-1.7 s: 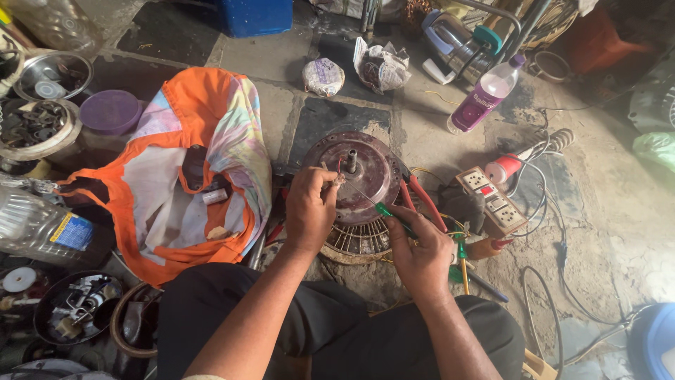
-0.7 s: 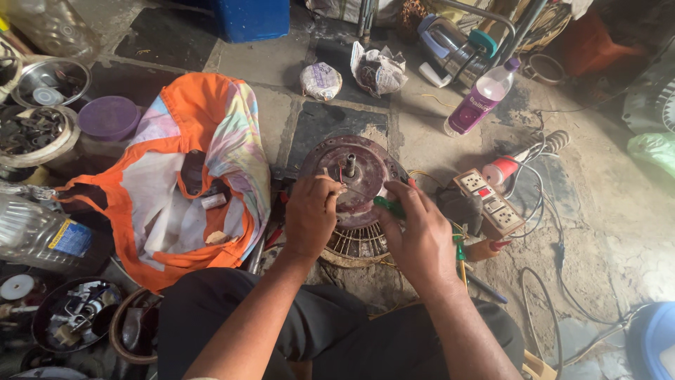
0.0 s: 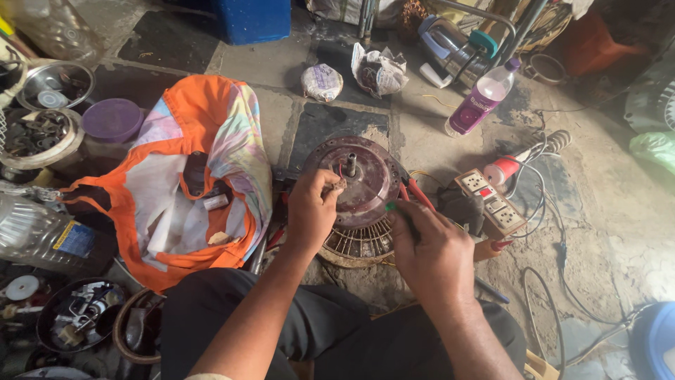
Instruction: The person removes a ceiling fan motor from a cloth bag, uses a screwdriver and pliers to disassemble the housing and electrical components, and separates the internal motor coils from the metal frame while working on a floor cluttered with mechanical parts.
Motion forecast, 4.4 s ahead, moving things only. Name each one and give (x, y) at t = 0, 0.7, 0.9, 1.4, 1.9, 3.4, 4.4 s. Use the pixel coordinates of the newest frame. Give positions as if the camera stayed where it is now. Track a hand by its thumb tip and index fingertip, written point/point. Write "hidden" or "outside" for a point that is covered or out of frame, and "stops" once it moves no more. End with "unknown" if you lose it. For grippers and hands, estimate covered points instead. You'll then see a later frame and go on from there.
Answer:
green-handled screwdriver: (390, 207) (378, 203) (378, 203) (388, 208) (386, 209) (380, 209) (377, 208)
right hand: (394, 217)/(399, 204) (378, 209)/(384, 202) (383, 198)/(392, 196) (399, 196)/(390, 213) (378, 213)/(388, 200) (382, 205)/(383, 205) (375, 213)/(377, 207)

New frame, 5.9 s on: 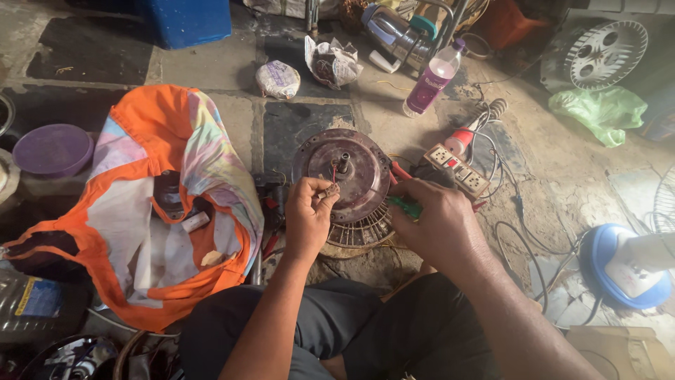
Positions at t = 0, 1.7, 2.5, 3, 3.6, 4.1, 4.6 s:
green-handled screwdriver: (399, 204) hidden hidden (344, 288) stops
left hand: (336, 193)/(327, 186) (337, 207)/(338, 198) (327, 227)/(328, 215) unknown
right hand: (395, 209)/(394, 188) (364, 228)/(352, 208) (307, 234)/(309, 217) unknown

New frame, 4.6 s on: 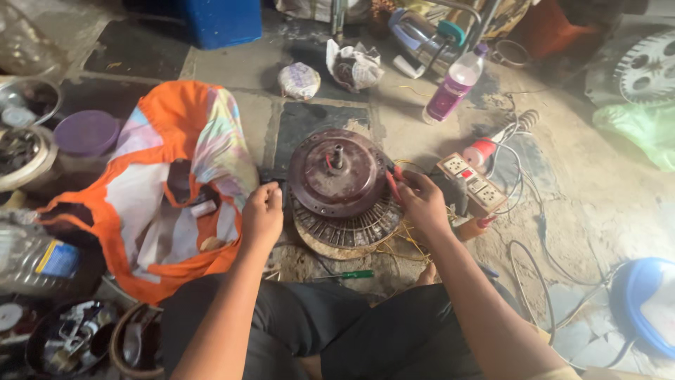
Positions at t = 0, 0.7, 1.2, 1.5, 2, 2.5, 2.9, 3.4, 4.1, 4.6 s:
maroon motor housing with shaft and copper coils: (337, 172) (343, 147) (304, 155) (274, 232) (257, 256) (265, 258) (267, 259) (274, 262) (231, 300) (175, 328)
left hand: (279, 190)/(278, 186) (297, 147)/(293, 147) (239, 166)/(302, 117) (243, 226)/(287, 196) (227, 243)/(261, 220) (245, 240)/(275, 219) (255, 236)/(283, 218) (261, 239)/(288, 222) (183, 286)/(218, 272) (128, 333)/(123, 294)
right hand: (402, 183)/(403, 173) (392, 140)/(391, 137) (330, 222)/(333, 196) (277, 346)/(262, 328) (363, 282)/(364, 265) (337, 342)/(337, 320) (334, 333)/(335, 319) (286, 315)/(310, 235) (239, 337)/(264, 250) outside/(193, 285)

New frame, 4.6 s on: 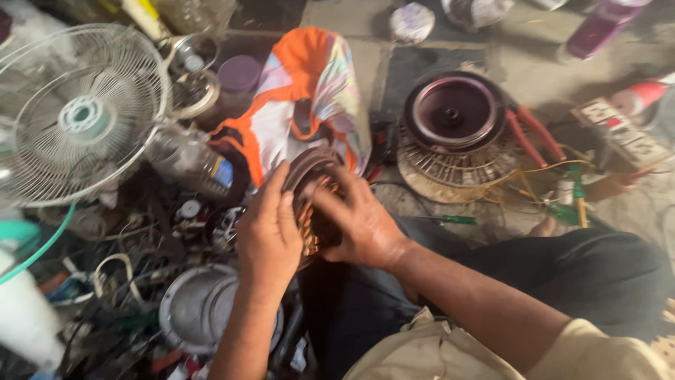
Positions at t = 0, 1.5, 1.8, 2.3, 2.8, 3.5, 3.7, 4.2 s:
maroon motor housing with shaft and copper coils: (312, 203) (317, 227) (339, 216) (353, 215) (342, 255) (301, 257) (313, 272) (304, 273)
round maroon motor cover with silver ring: (455, 112) (455, 112) (455, 112) (455, 112) (455, 112) (445, 111) (449, 113) (354, 153)
left hand: (285, 193)/(282, 163) (287, 232)/(288, 214) (323, 233)/(324, 214) (334, 233)/(336, 216) (338, 279)/(315, 252) (257, 256)/(254, 247) (259, 266)/(255, 258) (231, 276)/(255, 262)
right hand: (306, 261)/(325, 173) (350, 256)/(363, 200) (316, 279)/(361, 184) (332, 264)/(363, 190) (383, 261)/(383, 221) (483, 122)/(476, 129) (468, 119)/(468, 121) (382, 158)/(388, 152)

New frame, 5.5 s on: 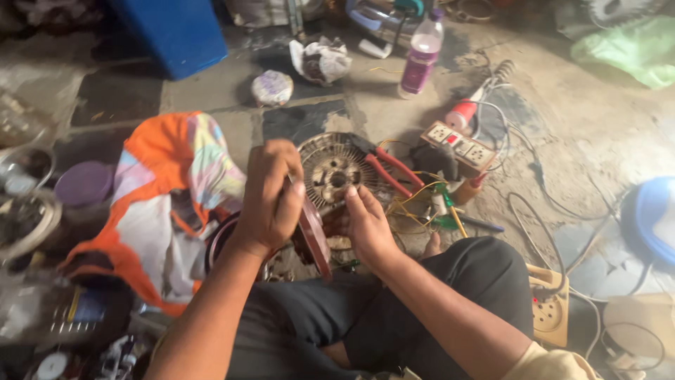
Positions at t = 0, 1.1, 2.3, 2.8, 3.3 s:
maroon motor housing with shaft and copper coils: (308, 224) (368, 179) (344, 175) (334, 180) (304, 181)
left hand: (297, 190)/(293, 175) (345, 162)/(332, 147) (329, 143)/(314, 143) (310, 158)/(289, 133) (290, 145)/(281, 125)
right hand: (351, 191)/(338, 198) (381, 186)/(384, 183) (345, 160)/(344, 144) (337, 179)/(333, 152) (413, 244)/(417, 219)

